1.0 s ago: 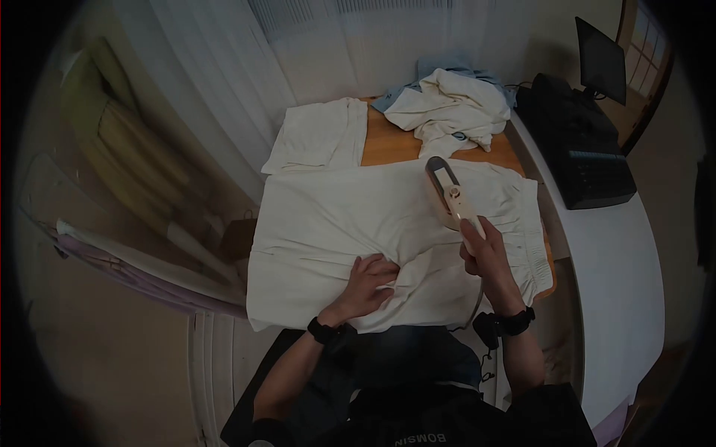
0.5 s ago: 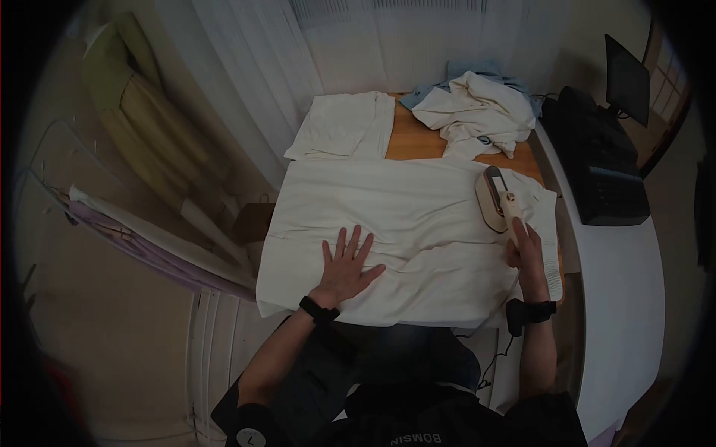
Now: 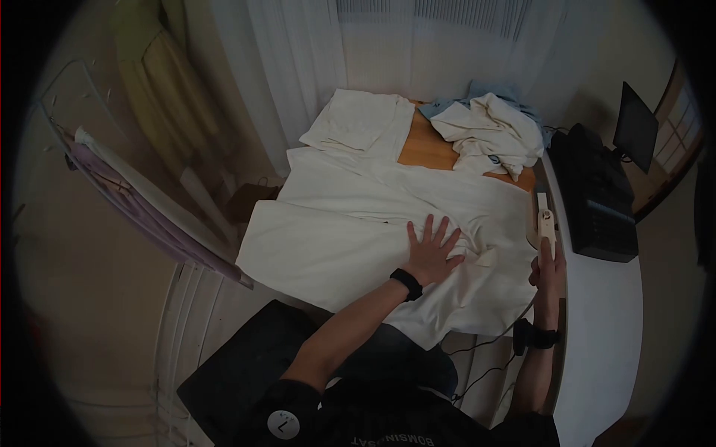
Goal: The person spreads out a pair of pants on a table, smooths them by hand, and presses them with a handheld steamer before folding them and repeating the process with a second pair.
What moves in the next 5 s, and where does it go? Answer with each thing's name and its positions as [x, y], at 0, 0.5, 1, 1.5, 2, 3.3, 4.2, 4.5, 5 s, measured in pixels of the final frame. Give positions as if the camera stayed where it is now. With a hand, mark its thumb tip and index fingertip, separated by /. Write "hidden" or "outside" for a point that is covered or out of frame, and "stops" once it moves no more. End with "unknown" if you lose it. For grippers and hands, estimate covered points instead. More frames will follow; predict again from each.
white elastic-waist pants: [397, 237] [418, 243] [418, 243] [418, 243] [418, 243] [418, 243] [418, 243] [420, 243] [422, 236]
cream handheld steamer: [543, 220] [407, 200] [417, 196] [454, 229] [453, 272] [610, 333] stops
left hand: [459, 259]/[453, 230] [320, 223]/[305, 200] [322, 229]/[303, 200] [316, 222]/[307, 197] [309, 210]/[302, 188] [291, 217]/[288, 201] [305, 165]/[307, 156] [307, 152]/[309, 149] [205, 141]/[204, 133]
right hand: [547, 236]/[540, 244] [418, 220]/[410, 232] [432, 209]/[425, 224] [452, 263]/[447, 264] [456, 306]/[448, 304] [606, 305]/[614, 293] [553, 189]/[556, 188] [552, 189]/[559, 185] [562, 215]/[567, 211]

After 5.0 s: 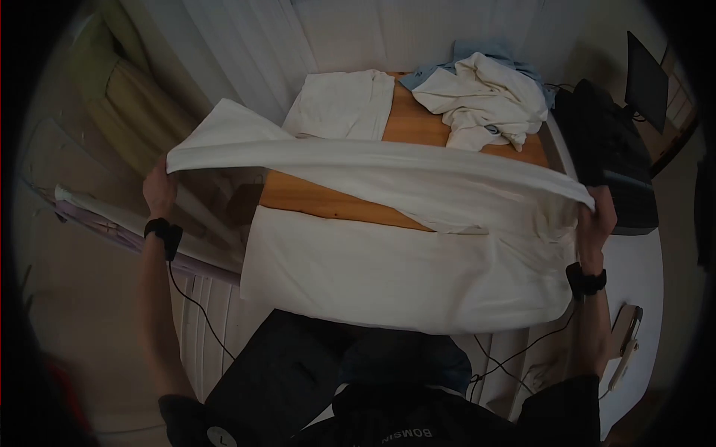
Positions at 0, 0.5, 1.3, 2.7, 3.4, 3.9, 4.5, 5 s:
white elastic-waist pants: [414, 229] [400, 282] [408, 287] [421, 128] [405, 231] [413, 231] [398, 236] [396, 238]
left hand: [169, 169]/[167, 161] [213, 263]/[227, 265] [260, 307]/[245, 291] [147, 162]/[146, 149] [238, 244]/[249, 242] [229, 235]/[238, 231] [212, 258]/[218, 251] [218, 267]/[215, 254]
right hand: [577, 198]/[582, 193] [492, 352]/[495, 336] [572, 326]/[570, 323] [650, 166]/[635, 156] [578, 252]/[578, 250] [574, 242]/[569, 243] [558, 240]/[559, 240] [581, 230]/[572, 228]

